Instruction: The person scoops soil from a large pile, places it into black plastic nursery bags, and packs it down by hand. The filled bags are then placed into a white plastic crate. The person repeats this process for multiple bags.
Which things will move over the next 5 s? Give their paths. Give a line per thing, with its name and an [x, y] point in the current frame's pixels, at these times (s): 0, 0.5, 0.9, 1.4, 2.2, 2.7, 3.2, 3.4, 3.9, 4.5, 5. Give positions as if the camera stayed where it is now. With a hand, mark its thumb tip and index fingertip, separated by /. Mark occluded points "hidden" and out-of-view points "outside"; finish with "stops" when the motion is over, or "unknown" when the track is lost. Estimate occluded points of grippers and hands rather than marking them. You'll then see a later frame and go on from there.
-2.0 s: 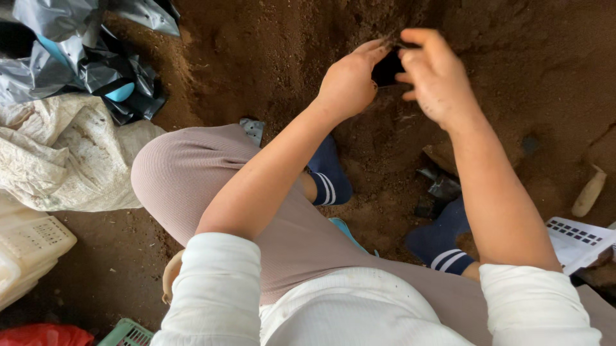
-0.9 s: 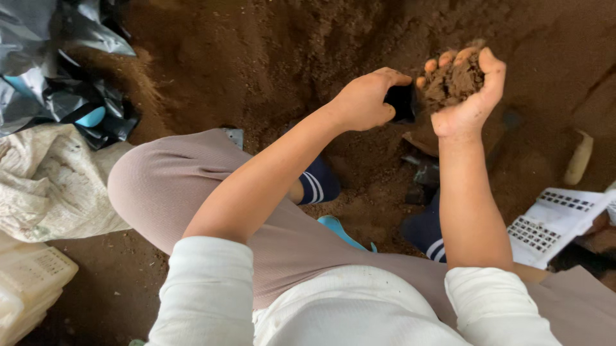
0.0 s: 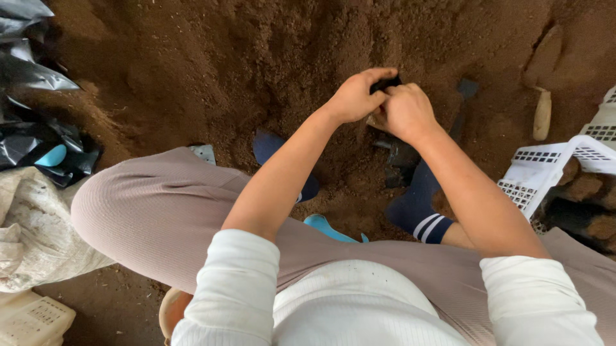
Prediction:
black plastic nursery bag: [386, 88] [414, 67] [414, 63] [421, 64] [436, 72] [437, 98] [425, 106] [433, 92] [436, 86] stops
left hand: [381, 92]/[389, 66] [354, 48]/[391, 42] [343, 38]/[398, 27] [345, 24]/[400, 27] [354, 35]/[420, 25] [400, 91]/[402, 85] [394, 98]/[391, 98] [378, 93]/[373, 88] [298, 43]/[284, 26] [307, 33]/[325, 33] [423, 22]/[419, 10]
right hand: [375, 105]/[386, 108] [413, 72]/[418, 64] [427, 48]/[424, 51] [429, 53]/[420, 54] [453, 51]/[455, 66] [445, 83]/[445, 87] [426, 106]/[434, 111] [416, 107]/[431, 110] [387, 26]/[389, 23] [359, 22]/[336, 20] [520, 38]/[490, 10]

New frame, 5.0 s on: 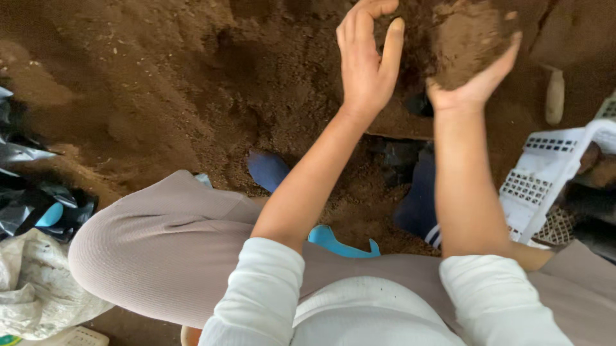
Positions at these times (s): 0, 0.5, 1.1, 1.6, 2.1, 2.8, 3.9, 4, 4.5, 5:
black plastic nursery bag: [421, 102] [442, 99] [439, 98] [441, 99] [441, 95] [444, 94] [437, 97] [448, 95] [421, 94] [413, 105]
left hand: [405, 27]/[400, 13] [409, 96]/[419, 86] [409, 94]/[417, 83] [416, 91]/[441, 72] [418, 97]/[440, 69] [420, 96]/[450, 70] [420, 82]/[412, 82] [429, 81]/[417, 84] [408, 79]/[399, 84] [344, 44]/[318, 27]
right hand: [520, 26]/outside [549, 58]/[514, 38] [521, 52]/[484, 71] [452, 129]/[458, 109] [445, 131]/[454, 116] [417, 140]/[435, 127] [455, 95]/[459, 108] [469, 89]/[472, 106] [450, 96]/[448, 106] [457, 48]/[460, 51]

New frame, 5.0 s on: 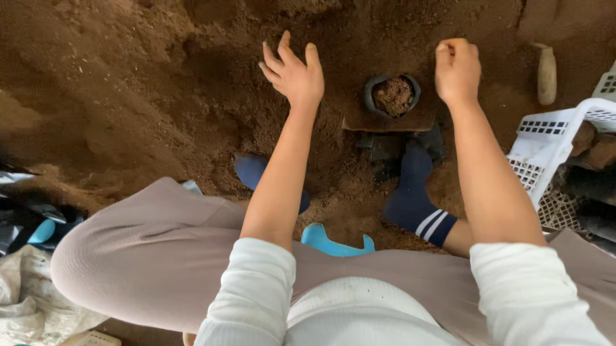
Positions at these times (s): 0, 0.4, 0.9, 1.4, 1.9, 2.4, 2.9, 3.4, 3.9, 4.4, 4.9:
black plastic nursery bag: [392, 96] [392, 96] [392, 96] [387, 82] [401, 84] [404, 93] [396, 94] [395, 96] [399, 97] [433, 114] [557, 143]
left hand: [318, 39]/[291, 25] [395, 5]/[403, 0] [340, 40]/[347, 32] [382, 79]/[366, 66] [382, 66]/[366, 71] [378, 81]/[371, 87] [378, 86]/[371, 93] [368, 89]/[364, 82] [413, 127]/[396, 57] [437, 107]/[437, 40] [571, 112]/[543, 21]
right hand: [436, 34]/[440, 36] outside/[391, 12] [460, 14]/[437, 34] [393, 80]/[400, 93] [411, 81]/[420, 97] [425, 83]/[430, 98] [420, 84]/[424, 100] [415, 90]/[419, 99] [442, 75]/[434, 90] [509, 100]/[431, 72] outside/[596, 77]

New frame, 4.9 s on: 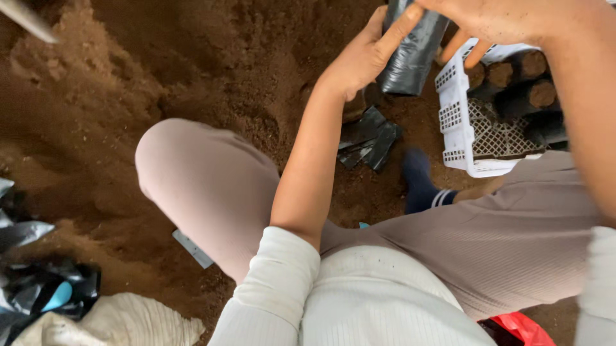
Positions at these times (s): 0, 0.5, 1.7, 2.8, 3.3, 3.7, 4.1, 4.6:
black plastic nursery bag: [412, 46] [564, 28] [557, 111] [567, 109] stops
left hand: [409, 27]/[384, 1] [530, 22]/[531, 6] [519, 114]/[516, 132] [553, 113]/[543, 109] unknown
right hand: [426, 1]/[425, 12] [532, 53]/[565, 57] [505, 135]/[537, 116] [560, 118]/[561, 123] [566, 107]/[569, 110] [579, 135]/[569, 147] [527, 173]/[521, 181] [526, 169]/[512, 167]

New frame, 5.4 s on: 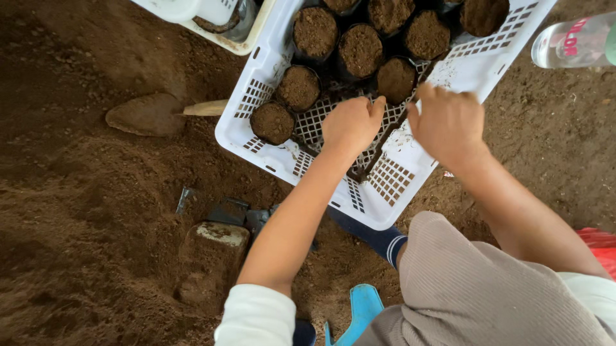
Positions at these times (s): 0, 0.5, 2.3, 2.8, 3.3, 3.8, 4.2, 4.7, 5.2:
black plastic nursery bag: [396, 80] [393, 79] [395, 73] [395, 73] [395, 73] [395, 78] [400, 84] [512, 22] [478, 20]
black plastic nursery bag: [483, 14] [483, 14] hidden [372, 108] [341, 100] stops
left hand: [383, 99]/[368, 120] [384, 94]/[381, 104] [391, 103]/[382, 119] [349, 108]/[350, 95] [343, 114]/[321, 97] [345, 123]/[318, 110] [353, 125]/[339, 113] [344, 126]/[331, 119] [344, 126]/[330, 118]
right hand: [411, 108]/[430, 107] [415, 66]/[427, 70] unknown

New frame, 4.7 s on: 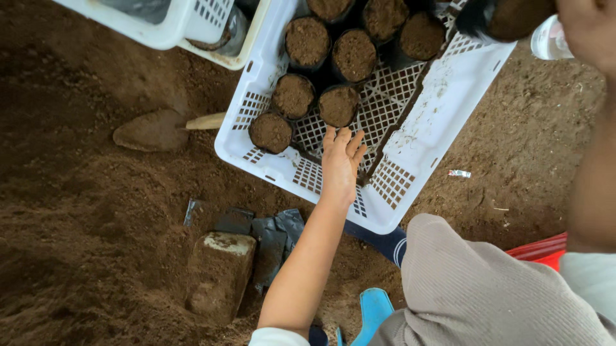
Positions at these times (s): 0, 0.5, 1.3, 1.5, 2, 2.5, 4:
black plastic nursery bag: [507, 16] [473, 16] [457, 19] [452, 15] [450, 18] [475, 20] [475, 20]
black plastic nursery bag: [421, 37] [421, 37] [421, 37] [421, 37] [421, 37] [424, 37] [420, 71]
left hand: [344, 131]/[331, 124] [344, 130]/[330, 123] [346, 128]/[332, 121] [346, 129]/[331, 125] [344, 128]/[328, 120] [345, 129]/[328, 120] [418, 85]/[390, 76]
right hand: [540, 16]/[546, 21] [498, 12]/[517, 7] [466, 29]/[488, 16] [453, 33]/[472, 26] [442, 36]/[464, 28] [429, 79]/[414, 63] [453, 67]/[458, 61]

